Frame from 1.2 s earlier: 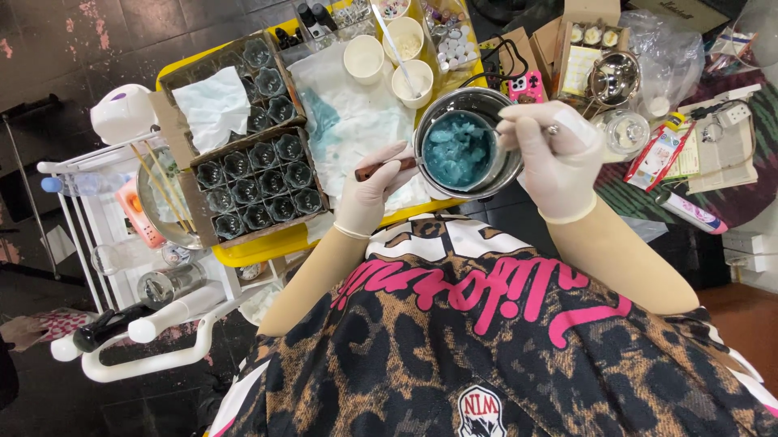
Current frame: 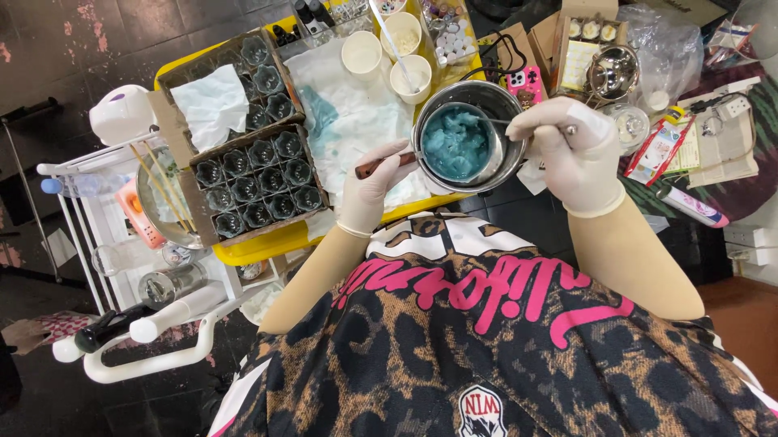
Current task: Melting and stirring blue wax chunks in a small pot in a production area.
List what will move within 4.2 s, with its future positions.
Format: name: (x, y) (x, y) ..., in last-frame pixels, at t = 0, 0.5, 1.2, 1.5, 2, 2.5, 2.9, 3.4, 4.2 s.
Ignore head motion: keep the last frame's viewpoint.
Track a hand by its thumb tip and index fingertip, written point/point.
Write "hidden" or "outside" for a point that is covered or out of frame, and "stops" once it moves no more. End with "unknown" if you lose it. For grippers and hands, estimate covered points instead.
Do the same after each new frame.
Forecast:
metal stirring spoon: (508, 123) (506, 139) (496, 148) (498, 145) (525, 133) (506, 149) (503, 155) (500, 151) (496, 171)
right hand: (537, 124)/(522, 128) (512, 138)/(500, 132) (497, 142)/(486, 145) (500, 139)/(487, 141) (552, 116)/(535, 112) (512, 146)/(503, 142) (513, 149)/(503, 146) (501, 147)/(486, 149) (496, 170)/(486, 172)

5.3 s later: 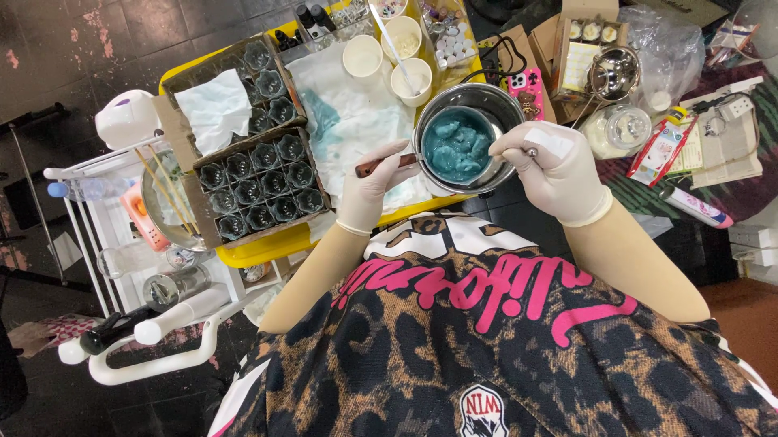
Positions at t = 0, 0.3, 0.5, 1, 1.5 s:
right hand: (506, 149)/(498, 151) (502, 160)/(496, 160) (512, 156)/(506, 154) (497, 148)/(491, 150) (494, 152)/(481, 151)

